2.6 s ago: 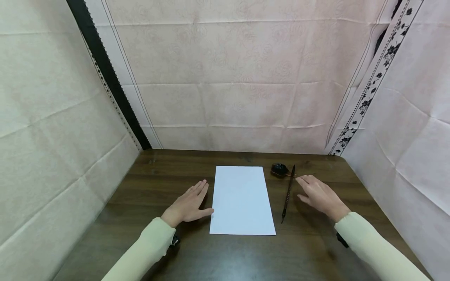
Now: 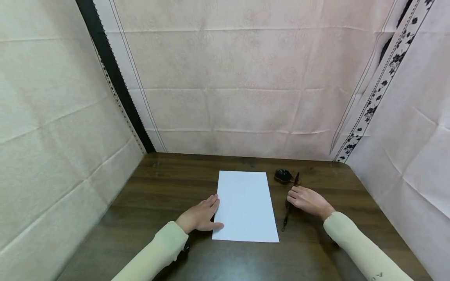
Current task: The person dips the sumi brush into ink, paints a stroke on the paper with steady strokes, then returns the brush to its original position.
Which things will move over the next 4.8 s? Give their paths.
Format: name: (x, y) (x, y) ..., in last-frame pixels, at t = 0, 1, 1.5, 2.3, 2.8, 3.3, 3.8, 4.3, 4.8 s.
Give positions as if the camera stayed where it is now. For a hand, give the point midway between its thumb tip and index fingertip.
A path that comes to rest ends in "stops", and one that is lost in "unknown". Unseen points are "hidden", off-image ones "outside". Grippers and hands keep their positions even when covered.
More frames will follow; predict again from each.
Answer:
dark sumi brush: (291, 200) (292, 197) (293, 185) (302, 162) (309, 152) (307, 146) (303, 150) (303, 156) (301, 159)
right hand: (291, 198) (293, 193) (292, 185) (298, 165) (303, 156) (300, 151) (296, 153) (296, 159) (294, 163)

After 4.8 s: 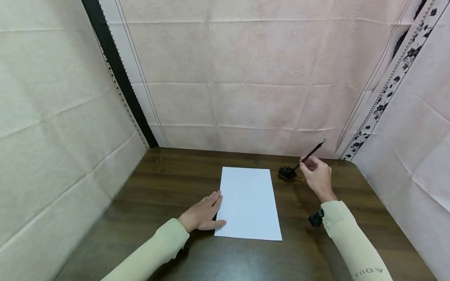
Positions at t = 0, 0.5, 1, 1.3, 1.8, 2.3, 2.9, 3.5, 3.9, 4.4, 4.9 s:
right hand: (299, 161) (300, 159) (298, 160) (297, 162) (301, 155) (305, 155) (308, 158) (307, 156) (304, 154) (305, 157) (306, 159)

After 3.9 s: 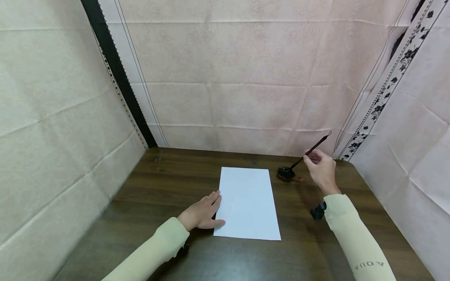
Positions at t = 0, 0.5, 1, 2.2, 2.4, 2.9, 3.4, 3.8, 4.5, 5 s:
dark sumi brush: (309, 152) (308, 156) (310, 157) (310, 156) (311, 153) (310, 146) (296, 144) (277, 146) (251, 156) (245, 162)
right hand: (303, 154) (303, 157) (304, 159) (306, 157) (306, 155) (304, 148) (288, 147) (270, 150) (246, 160) (240, 166)

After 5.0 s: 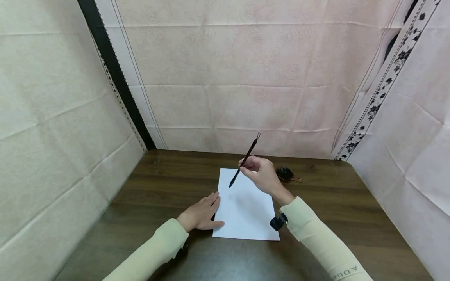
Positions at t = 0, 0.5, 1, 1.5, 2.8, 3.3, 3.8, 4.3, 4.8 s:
dark sumi brush: (243, 162) (243, 167) (243, 174) (243, 177) (250, 176) (258, 175) (264, 175) (267, 175) (274, 166)
right hand: (238, 167) (238, 171) (238, 177) (237, 181) (245, 181) (252, 180) (259, 180) (263, 179) (269, 171)

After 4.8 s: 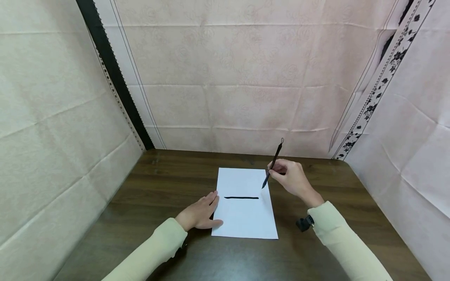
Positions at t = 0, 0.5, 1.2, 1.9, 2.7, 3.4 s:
dark sumi brush: (272, 165) (287, 159) (301, 158) (296, 184) (294, 188) (292, 196)
right hand: (268, 170) (283, 162) (298, 162) (296, 181) (294, 187) (291, 192)

